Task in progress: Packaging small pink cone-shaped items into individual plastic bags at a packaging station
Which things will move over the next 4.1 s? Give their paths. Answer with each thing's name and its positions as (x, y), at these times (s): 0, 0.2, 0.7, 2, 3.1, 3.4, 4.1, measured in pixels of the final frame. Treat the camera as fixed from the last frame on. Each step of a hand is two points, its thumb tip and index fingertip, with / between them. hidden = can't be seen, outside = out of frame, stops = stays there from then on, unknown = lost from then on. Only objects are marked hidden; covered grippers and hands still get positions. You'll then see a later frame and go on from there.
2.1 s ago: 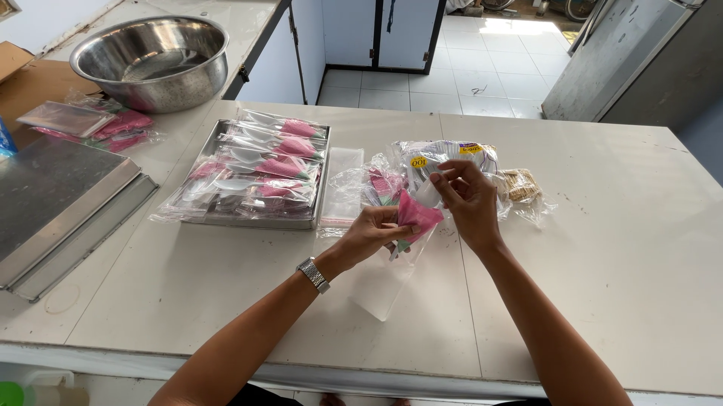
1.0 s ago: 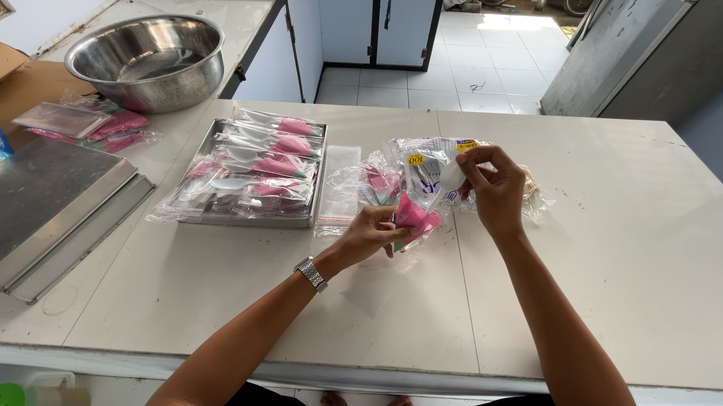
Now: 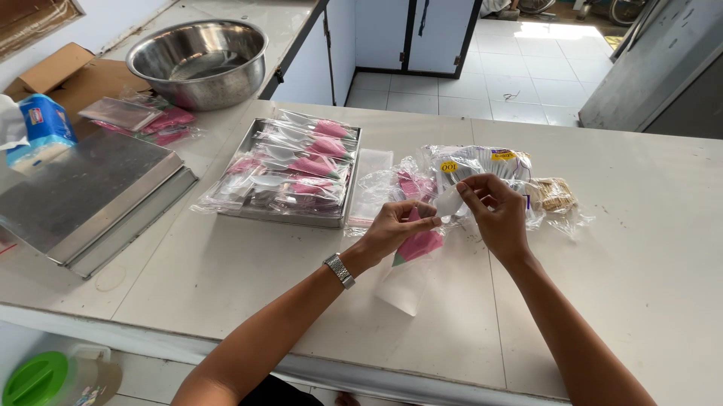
pink folded paper cone: (417, 240) (417, 246) (413, 267) (403, 265) (395, 270) stops
white plastic spoon: (442, 209) (440, 210) (426, 223) (417, 219) (423, 230) stops
right hand: (462, 188)/(462, 184) (456, 191)/(459, 188) (439, 201)/(439, 198) (564, 208)/(571, 207) (462, 206)/(458, 207) (454, 216)/(453, 218) (440, 237)/(444, 237)

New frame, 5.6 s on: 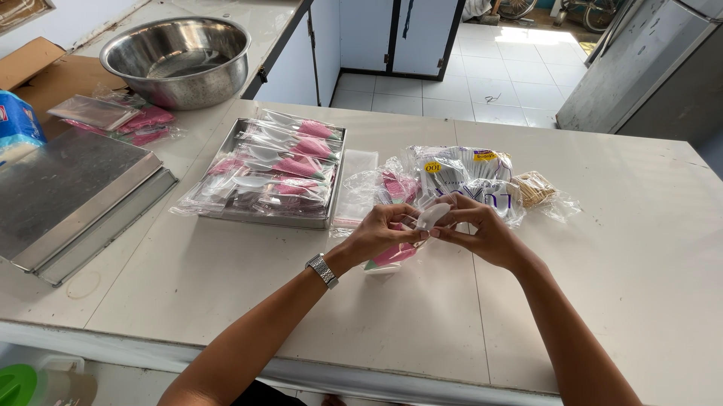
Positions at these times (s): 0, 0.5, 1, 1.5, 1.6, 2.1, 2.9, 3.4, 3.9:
pink folded paper cone: (392, 251) (393, 252) (394, 255) (395, 259) (394, 257) (401, 237) (404, 248) (412, 231) (438, 206)
clear plastic sleeve bag: (401, 241) (400, 242) (403, 245) (403, 247) (403, 246) (416, 224) (420, 235) (421, 221) (445, 201)
white plastic spoon: (425, 223) (424, 220) (428, 225) (430, 228) (429, 227) (449, 186) (437, 209) (430, 203) (463, 180)
left hand: (427, 236)/(428, 222) (425, 235)/(426, 220) (430, 241)/(434, 221) (432, 242)/(435, 222) (428, 242)/(431, 221) (426, 216)/(423, 192) (433, 230)/(431, 213) (428, 217)/(427, 198) (428, 211)/(423, 190)
right hand: (431, 232)/(432, 232) (432, 240)/(431, 232) (433, 239)/(431, 237) (430, 243)/(423, 234) (429, 246)/(423, 240) (444, 206)/(485, 158) (456, 196)/(458, 179) (440, 211)/(439, 202) (465, 194)/(464, 190)

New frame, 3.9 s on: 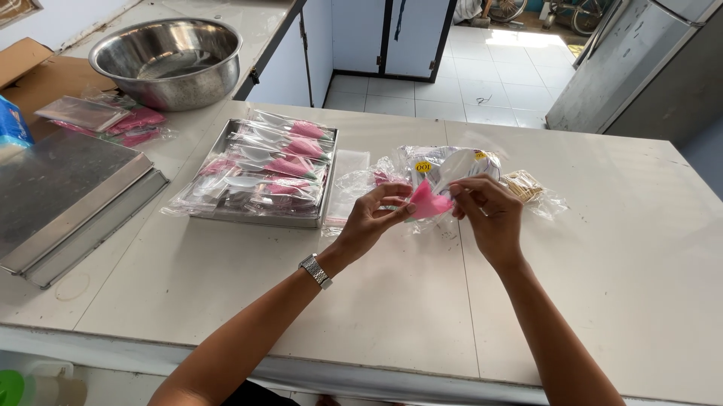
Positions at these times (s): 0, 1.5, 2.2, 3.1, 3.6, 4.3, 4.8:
pink folded paper cone: (427, 203) (389, 223) (281, 189) (286, 167) (288, 170) stops
clear plastic sleeve bag: (434, 198) (375, 214) (260, 179) (266, 163) (252, 168) (266, 169) (266, 169)
white plastic spoon: (451, 177) (364, 186) (242, 167) (233, 155) hidden hidden hidden
left hand: (417, 208)/(412, 188) (372, 173)/(369, 173) (244, 148)/(207, 116) (229, 138)/(192, 112) (336, 183)/(317, 162) (318, 182)/(318, 168) (359, 244)/(358, 235)
right hand: (453, 191)/(452, 187) (418, 241)/(415, 237) (416, 234)/(411, 237) (414, 237)/(411, 242) stops

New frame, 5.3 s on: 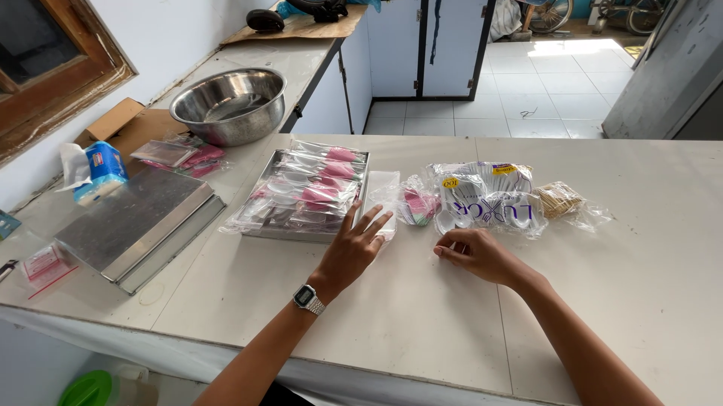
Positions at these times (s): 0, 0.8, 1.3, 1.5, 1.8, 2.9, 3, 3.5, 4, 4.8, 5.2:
clear plastic sleeve bag: hidden hidden hidden hidden (382, 235) (383, 221) (389, 212) (418, 230) (419, 264) (405, 279) (405, 272)
clear sleeve bag with red strip: hidden hidden hidden hidden hidden (370, 276) (361, 294) stops
left hand: (381, 241)/(383, 238) (381, 243)/(378, 238) (388, 243)/(384, 239) (385, 248)/(379, 246) (379, 248)/(376, 247) (378, 188)/(377, 190) (390, 182)/(388, 183) (389, 199)/(392, 208) (411, 215)/(416, 216) (431, 244)/(423, 235) (426, 232)/(435, 229)
right hand: (438, 252)/(438, 258) (438, 253)/(438, 258) (437, 252)/(438, 258) (438, 253)/(439, 258) (438, 252)/(439, 258) (437, 240)/(434, 250) (435, 237)/(428, 230) (432, 260)/(426, 250) (440, 229)/(439, 242) (425, 243)/(418, 232) (436, 235)/(434, 227)

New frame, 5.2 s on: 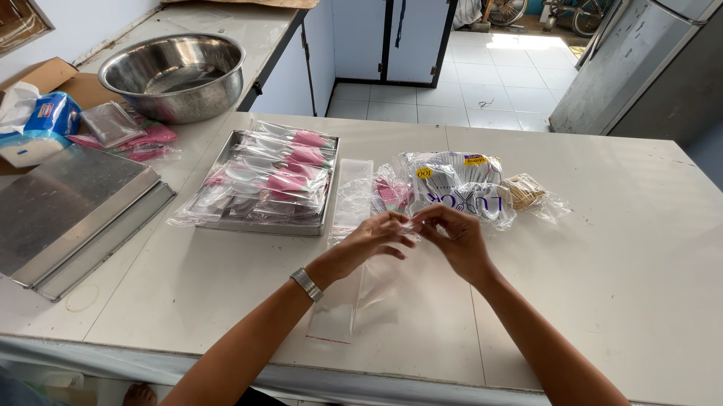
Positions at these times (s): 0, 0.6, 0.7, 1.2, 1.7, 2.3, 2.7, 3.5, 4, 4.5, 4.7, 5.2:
clear plastic sleeve bag: (382, 268) (388, 250) (390, 253) (378, 262) (368, 252) (368, 257) (364, 251) (364, 244) (365, 243) (368, 251) (367, 252) (378, 265)
pink folded paper cone: hidden hidden hidden hidden hidden hidden hidden hidden (386, 191) (383, 179) (401, 148) (455, 177)
left hand: (405, 227)/(412, 223) (387, 216)/(392, 207) (387, 210)/(398, 208) (379, 199)/(388, 201) (376, 196)/(381, 200) (384, 200)/(388, 206) (371, 193)/(374, 197) (358, 187)/(364, 194) (366, 190)/(373, 196) (370, 191)/(379, 198) (370, 193)/(380, 198) (399, 216)/(402, 218)
right hand: (413, 230)/(412, 221) (420, 235)/(418, 224) (421, 231)/(416, 222) (419, 231)/(419, 226) (449, 203)/(445, 206) (422, 224)/(417, 215) (418, 219)/(413, 214) (382, 201)/(396, 203) (392, 197)/(394, 198) (390, 170)/(390, 177) (413, 142)/(409, 149) (444, 190)/(448, 177)

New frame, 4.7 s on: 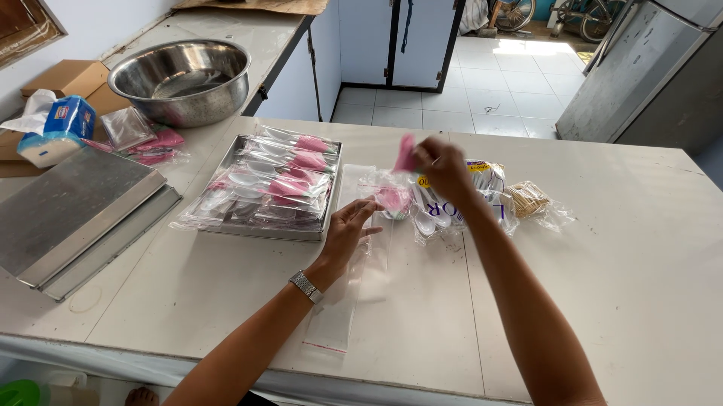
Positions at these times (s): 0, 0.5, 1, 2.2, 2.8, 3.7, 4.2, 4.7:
clear plastic sleeve bag: (369, 259) (380, 272) (381, 275) (371, 266) (380, 267) (380, 278) (380, 284) (376, 285)
pink folded paper cone: (406, 156) (459, 186) (421, 210) (396, 200) (415, 218) (431, 241) (429, 238) (425, 239)
white plastic spoon: hidden hidden hidden (424, 220) (471, 205) (480, 206) (462, 210) (453, 212)
left hand: (374, 200)/(384, 205) (402, 224)/(405, 226) (410, 234)/(409, 234) (394, 216)/(396, 222) (410, 232)/(410, 237) (418, 254)/(421, 259) stops
right hand: (418, 149)/(414, 156) (448, 199)/(452, 186) (419, 228)/(417, 220) (423, 238)/(425, 233) (496, 178)/(504, 183) (517, 169)/(502, 177) (486, 178)/(474, 185) (474, 184)/(460, 188)

